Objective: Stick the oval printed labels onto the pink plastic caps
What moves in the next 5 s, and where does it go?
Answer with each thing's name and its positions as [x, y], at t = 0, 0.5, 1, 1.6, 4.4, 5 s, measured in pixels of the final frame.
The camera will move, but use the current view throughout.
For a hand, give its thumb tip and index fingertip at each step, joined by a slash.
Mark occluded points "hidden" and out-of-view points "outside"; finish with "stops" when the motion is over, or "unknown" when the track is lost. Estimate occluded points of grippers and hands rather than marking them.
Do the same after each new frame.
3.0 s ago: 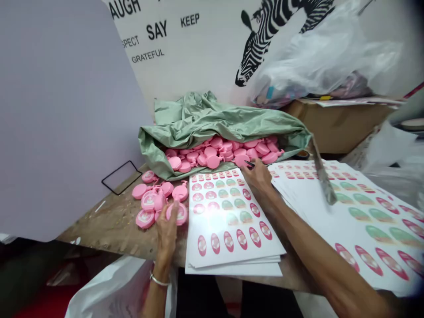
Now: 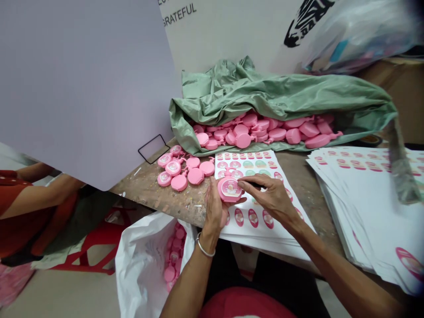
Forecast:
small black picking tool: [252, 184] [251, 183] [250, 182] [257, 154] [162, 211] [235, 183]
pink plastic cap: [230, 189] [230, 189] [228, 187] [197, 188] [163, 192] [163, 192]
white sheet with two labels: hidden hidden hidden hidden [136, 240] [221, 242]
left hand: [213, 176]/[230, 177] [211, 175]/[231, 177] [230, 179]/[233, 178] [198, 179]/[198, 182] [164, 256]/[169, 250] [183, 198]/[183, 188]
right hand: [240, 184]/[238, 182] [238, 184]/[237, 181] [238, 182]/[239, 179] [248, 157]/[252, 150] [150, 219]/[160, 220] [230, 193]/[242, 192]

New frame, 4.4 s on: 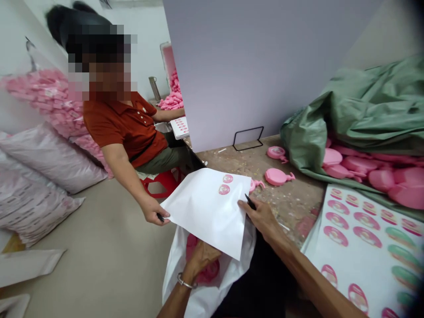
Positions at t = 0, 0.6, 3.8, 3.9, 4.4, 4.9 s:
small black picking tool: [250, 202] [422, 257] outside outside outside outside
pink plastic cap: hidden hidden hidden [376, 247] [377, 242] [392, 248]
white sheet with two labels: [211, 208] [358, 311] outside stops
left hand: [233, 242]/[234, 239] [308, 214]/[308, 202] unknown
right hand: [237, 201]/[239, 207] [407, 265]/[422, 277] [416, 267]/outside [419, 266]/outside outside outside

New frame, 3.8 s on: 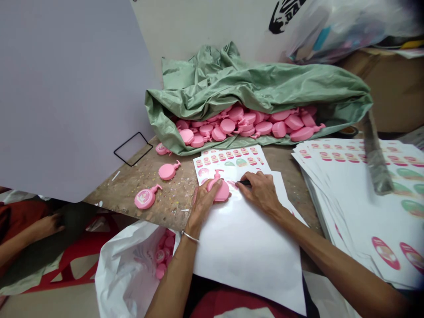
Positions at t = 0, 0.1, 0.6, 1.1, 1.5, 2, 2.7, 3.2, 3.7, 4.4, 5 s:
small black picking tool: [244, 183] [242, 184] [257, 178] [250, 181] [244, 184] [243, 185] [244, 148] [228, 132] [229, 178] stops
pink plastic cap: hidden [218, 190] [216, 188] [218, 188] [221, 190] [220, 191] [191, 195] [166, 195] [171, 193] stops
pink plastic cap: hidden hidden hidden hidden hidden hidden [227, 125] [220, 125] [204, 194] [203, 189] [203, 187]
right hand: [238, 183]/[243, 184] [237, 183]/[242, 184] [242, 177]/[249, 179] [236, 178]/[231, 174] [228, 185]/[226, 180] [227, 185]/[225, 181] [230, 151]/[236, 143] [225, 136]/[225, 130] [229, 176]/[229, 178] [220, 181]/[223, 180] [227, 179]/[229, 180]

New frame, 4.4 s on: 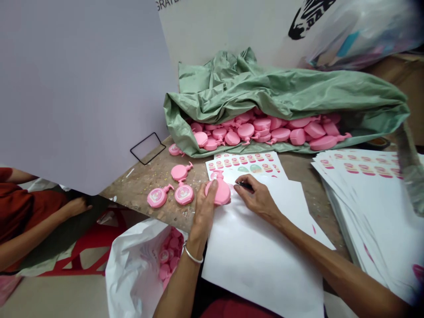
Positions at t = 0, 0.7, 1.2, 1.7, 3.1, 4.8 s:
pink plastic cap: [219, 192] [218, 190] [220, 192] [222, 193] [226, 193] [197, 170]
left hand: [218, 181]/[219, 181] [222, 181]/[222, 181] [222, 183]/[224, 182] [224, 185]/[225, 182] [205, 178]/[228, 178] unknown
right hand: [235, 185]/[237, 185] [241, 184]/[243, 185] [242, 186]/[243, 189] [232, 183]/[238, 184] [234, 188]/[231, 182] [254, 125]/[256, 131]

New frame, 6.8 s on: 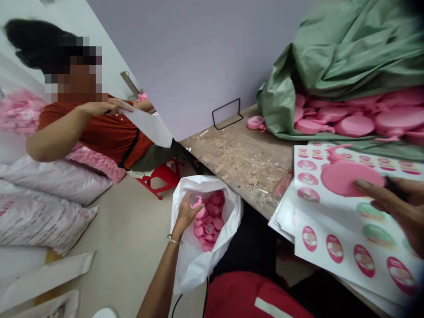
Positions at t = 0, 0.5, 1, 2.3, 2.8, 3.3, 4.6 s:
small black picking tool: [402, 185] [405, 216] outside [380, 196] [384, 196] [384, 197] outside
pink plastic cap: [361, 169] [362, 194] [319, 188] [340, 186] [342, 186] [341, 186] [361, 189]
sheet of pink and green labels: [361, 221] [361, 221] [353, 222] [380, 227] stops
left hand: [201, 203]/[194, 195] [363, 188]/[371, 190] [327, 177]/[311, 177] [357, 177]/[342, 179] [357, 176]/[343, 177] [356, 175]/[343, 178] [338, 161]/[356, 177]

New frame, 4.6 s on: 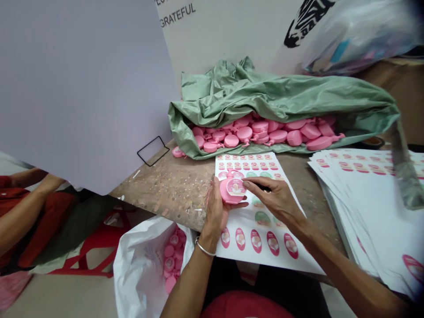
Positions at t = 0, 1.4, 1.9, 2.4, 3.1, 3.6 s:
small black picking tool: [262, 188] [254, 177] [252, 145] [247, 159] [239, 182] [238, 184]
pink plastic cap: [233, 190] [229, 189] [188, 180] [177, 171] stops
pink plastic cap: [244, 133] [244, 133] [244, 133] [234, 153] [215, 191] [215, 191]
left hand: [217, 176]/[234, 180] [232, 183]/[230, 178] [189, 173]/[190, 179] [230, 183]/[225, 166] [219, 184]/[217, 182] [217, 184]/[217, 182]
right hand: [243, 184]/[240, 183] [242, 181]/[251, 170] [243, 146]/[249, 145] unknown

